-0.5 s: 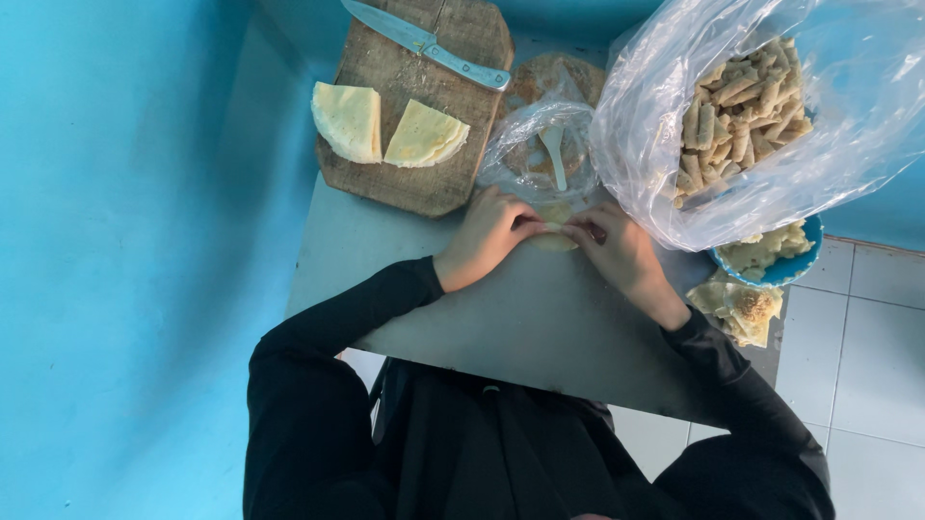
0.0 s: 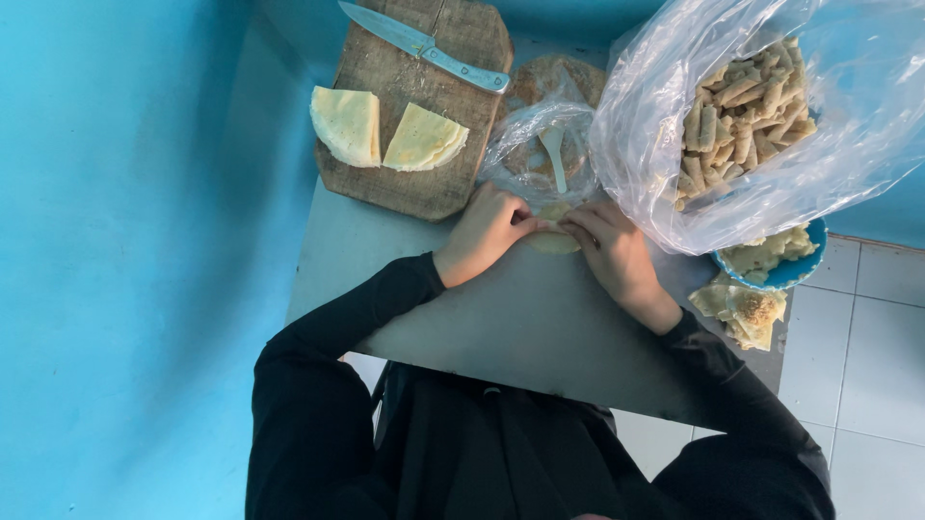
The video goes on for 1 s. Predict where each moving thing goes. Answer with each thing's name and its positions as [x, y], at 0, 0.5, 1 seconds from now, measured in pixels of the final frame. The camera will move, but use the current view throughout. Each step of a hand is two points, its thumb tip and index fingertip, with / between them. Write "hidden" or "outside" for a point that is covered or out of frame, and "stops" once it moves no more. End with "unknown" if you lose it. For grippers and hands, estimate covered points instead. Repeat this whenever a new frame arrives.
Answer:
left hand: [543, 228]/[524, 226] [549, 229]/[544, 214] [548, 216]/[547, 207]

